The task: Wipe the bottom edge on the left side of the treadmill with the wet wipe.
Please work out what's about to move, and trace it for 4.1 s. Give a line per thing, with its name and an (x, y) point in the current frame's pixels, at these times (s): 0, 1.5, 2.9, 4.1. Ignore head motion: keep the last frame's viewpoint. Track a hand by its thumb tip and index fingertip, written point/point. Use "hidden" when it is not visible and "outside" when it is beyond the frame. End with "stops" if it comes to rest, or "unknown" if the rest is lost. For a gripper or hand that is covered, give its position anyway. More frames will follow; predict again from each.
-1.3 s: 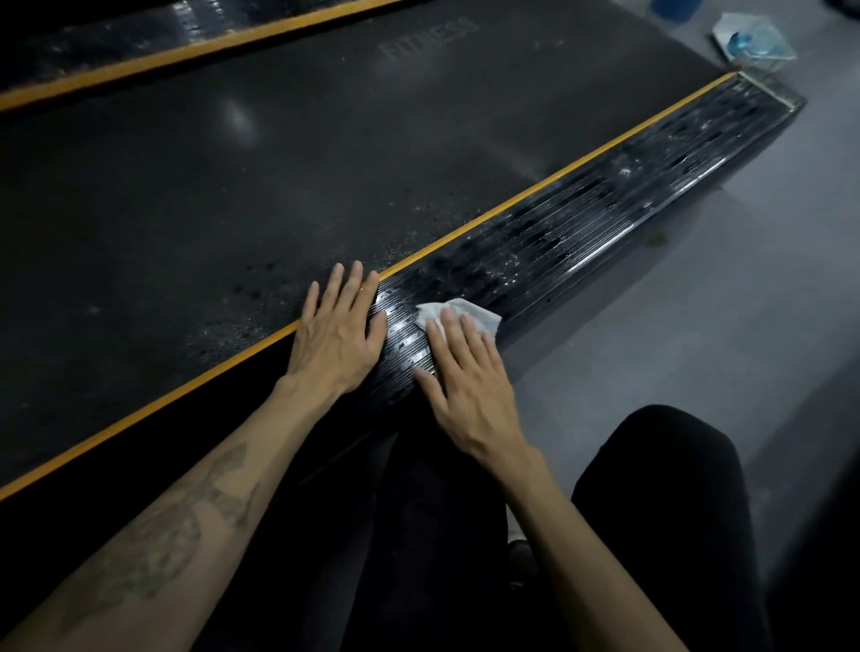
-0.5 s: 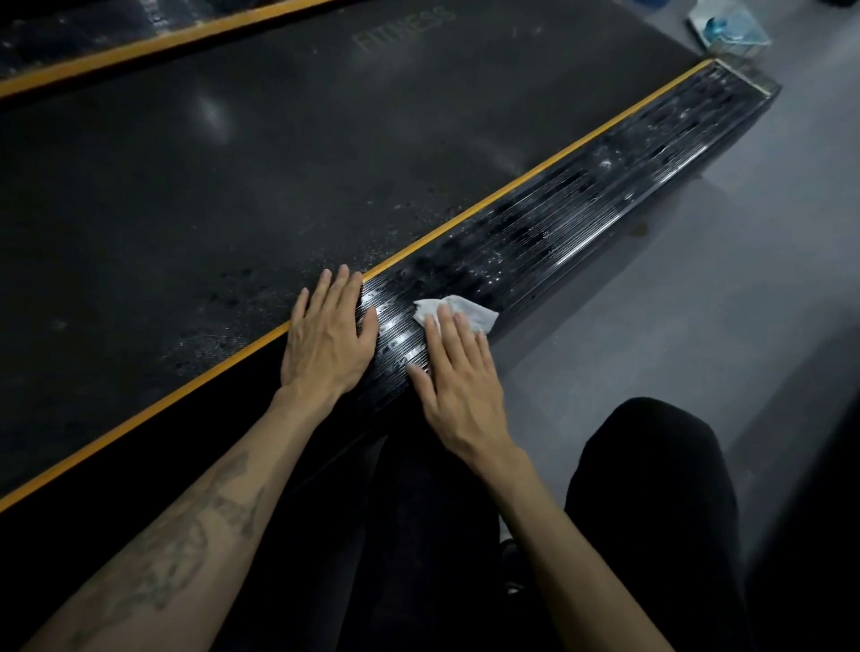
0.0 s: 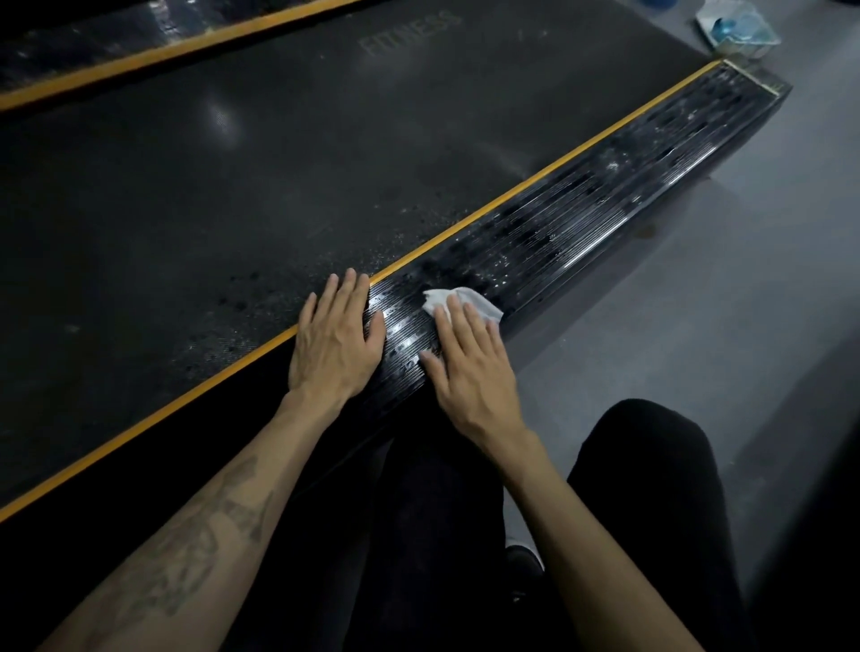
white wet wipe: (462, 305) (449, 303) (453, 276) (451, 247)
right hand: (423, 350)/(443, 303) (410, 351)/(426, 304) (421, 315)/(434, 273) (425, 281)/(433, 242)

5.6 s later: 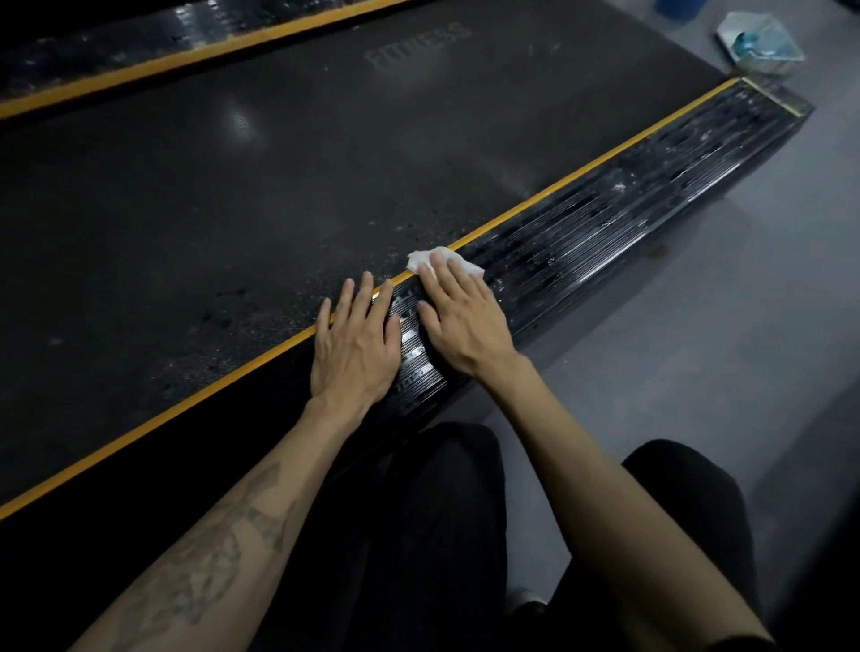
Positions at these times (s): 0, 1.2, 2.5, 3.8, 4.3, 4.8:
white wet wipe: (445, 263) (456, 274) (488, 275) (494, 305) (488, 314) (502, 300)
left hand: (391, 314)/(381, 280) (391, 313)/(381, 280) (422, 324)/(406, 287) (429, 327)/(418, 290) (432, 327)/(422, 286) (440, 324)/(424, 288)
right hand: (423, 300)/(428, 258) (434, 315)/(443, 272) (468, 314)/(478, 275) (465, 350)/(475, 307) (468, 361)/(469, 318) (483, 344)/(486, 303)

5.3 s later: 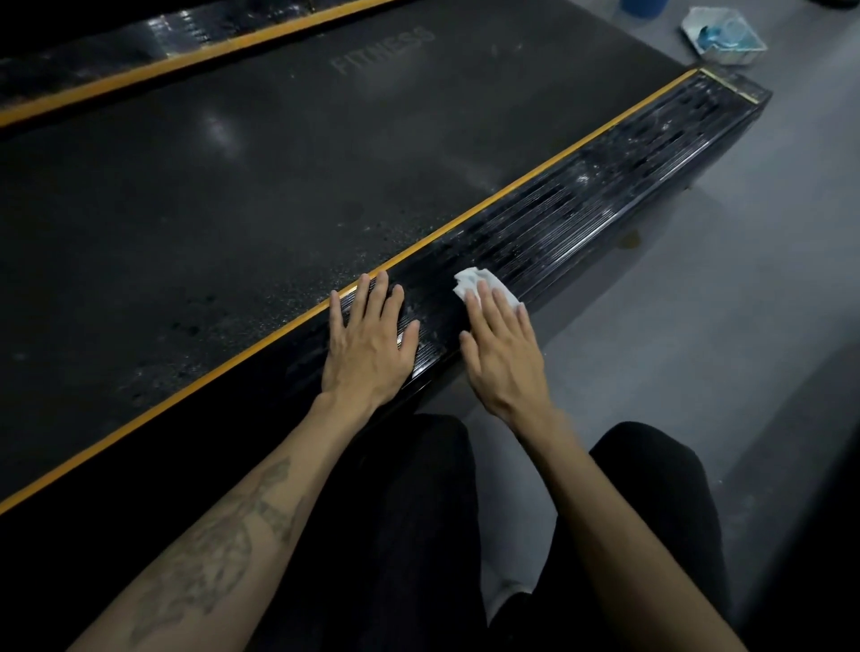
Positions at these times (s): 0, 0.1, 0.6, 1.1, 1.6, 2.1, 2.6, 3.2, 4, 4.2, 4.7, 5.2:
white wet wipe: (484, 289) (481, 303) (472, 303) (501, 270) (515, 271) (498, 275) (498, 259) (511, 260) (508, 254) (485, 250) (494, 239) (492, 245)
left hand: (414, 321)/(393, 287) (412, 321)/(393, 286) (417, 310)/(399, 285) (437, 282)/(417, 250) (435, 281)/(416, 249) (435, 284)/(418, 249) (432, 280)/(408, 248) stops
right hand: (466, 332)/(474, 291) (458, 353)/(471, 307) (456, 354)/(460, 309) (490, 312)/(487, 274) (500, 311)/(500, 273) (481, 318)/(485, 277) (492, 300)/(484, 265) (493, 302)/(495, 265) (492, 294)/(493, 260) (478, 288)/(472, 257) (488, 276)/(483, 244) (482, 286)/(477, 250)

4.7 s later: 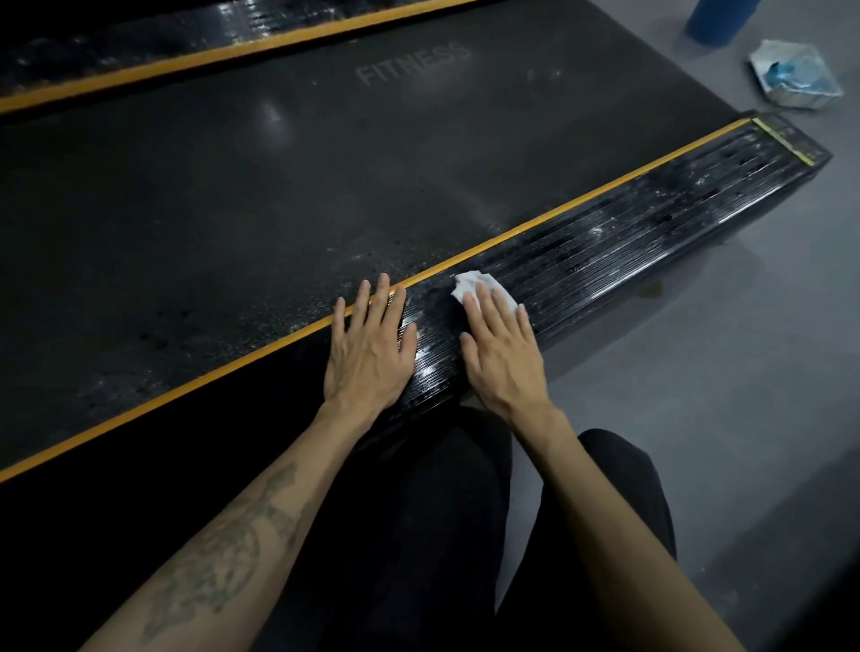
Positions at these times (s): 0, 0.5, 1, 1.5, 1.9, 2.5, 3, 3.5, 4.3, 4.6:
white wet wipe: (482, 292) (479, 299) (462, 295) (463, 277) (454, 274) (452, 276) (428, 279) (453, 265) (460, 258) (467, 263)
left hand: (412, 324)/(395, 287) (410, 323)/(392, 288) (410, 322)/(386, 289) (411, 323)/(387, 288) (409, 323)/(387, 289) (409, 321)/(388, 287) (407, 321)/(389, 286) (411, 322)/(404, 288) (428, 318)/(411, 282) (430, 319)/(412, 282)
right hand: (468, 332)/(472, 293) (459, 343)/(465, 299) (446, 338)/(446, 297) (451, 317)/(450, 281) (447, 315)/(440, 278) (439, 318)/(436, 279) (418, 319)/(413, 285) (445, 300)/(443, 270) (453, 290)/(451, 266) (452, 296)/(455, 264)

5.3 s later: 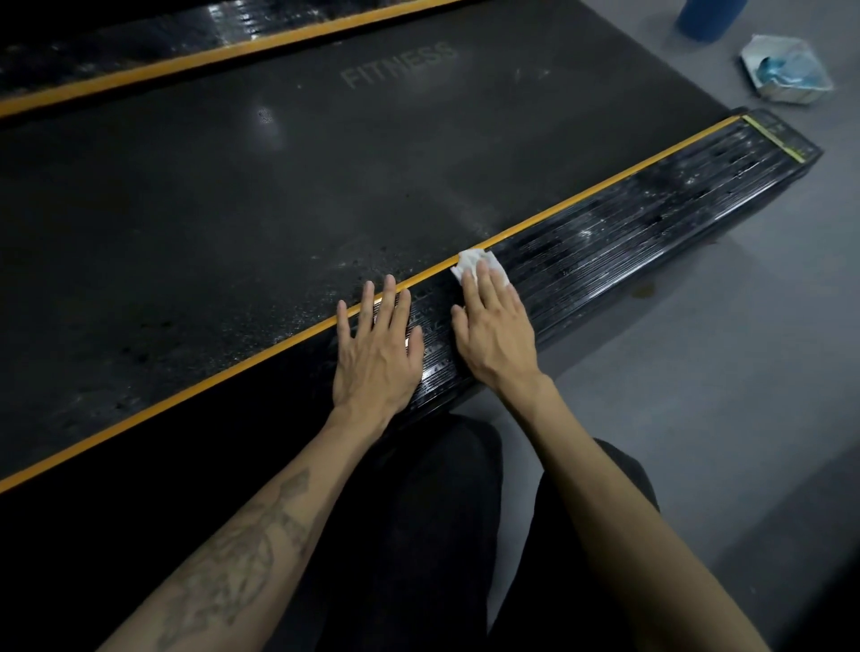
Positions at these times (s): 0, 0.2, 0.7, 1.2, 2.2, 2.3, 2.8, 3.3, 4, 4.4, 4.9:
white wet wipe: (478, 268) (464, 272) (481, 273) (488, 285) (498, 286) (508, 289) (492, 308) (494, 299) (492, 321) (497, 327) (508, 314)
left hand: (417, 326)/(399, 289) (421, 328)/(402, 291) (424, 330)/(407, 293) (425, 329)/(408, 291) (437, 331)/(426, 292) (440, 331)/(425, 293) (443, 331)/(427, 291) (447, 332)/(429, 291) (447, 332)/(433, 291) stops
right hand: (456, 305)/(469, 270) (451, 312)/(455, 277) (471, 310)/(474, 275) (462, 326)/(476, 286) (481, 323)/(489, 289) (487, 324)/(498, 289) (468, 351)/(482, 309) (473, 342)/(484, 300) (466, 364)/(481, 321) (474, 370)/(488, 327) (494, 353)/(501, 312)

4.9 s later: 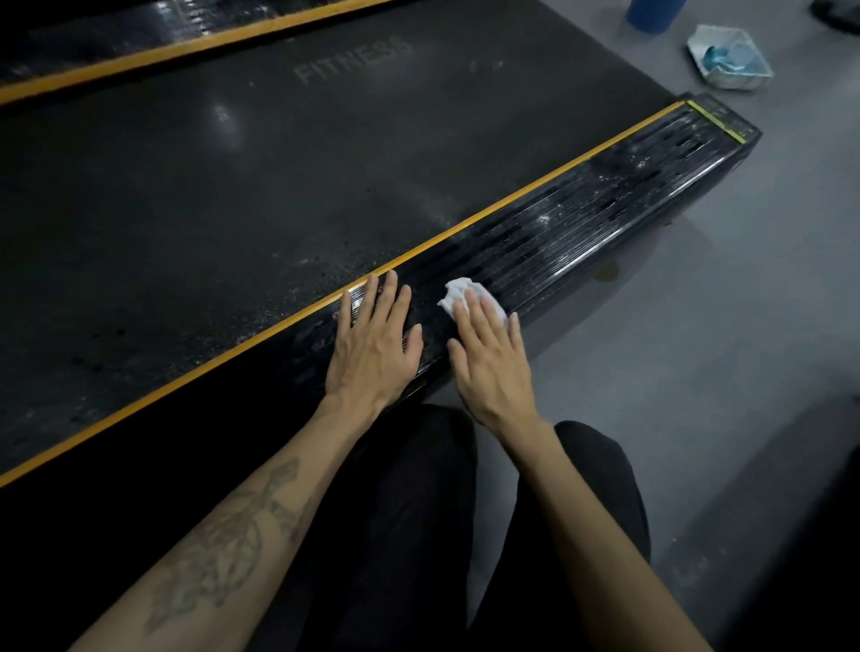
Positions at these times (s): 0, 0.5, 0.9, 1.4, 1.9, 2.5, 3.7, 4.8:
white wet wipe: (470, 300) (473, 312) (498, 295) (530, 276) (525, 280) (525, 262) (511, 251) (492, 254)
left hand: (415, 324)/(400, 285) (423, 318)/(403, 288) (454, 282)/(436, 249) (456, 278)/(436, 245) (456, 278)/(436, 244) (456, 276)/(434, 243) (453, 273)/(424, 242) (453, 271)/(425, 244)
right hand: (458, 339)/(464, 299) (456, 357)/(466, 311) (490, 335)/(489, 296) (529, 314)/(520, 278) (514, 324)/(513, 282) (517, 299)/(515, 264) (507, 287)/(503, 254) (489, 293)/(482, 260)

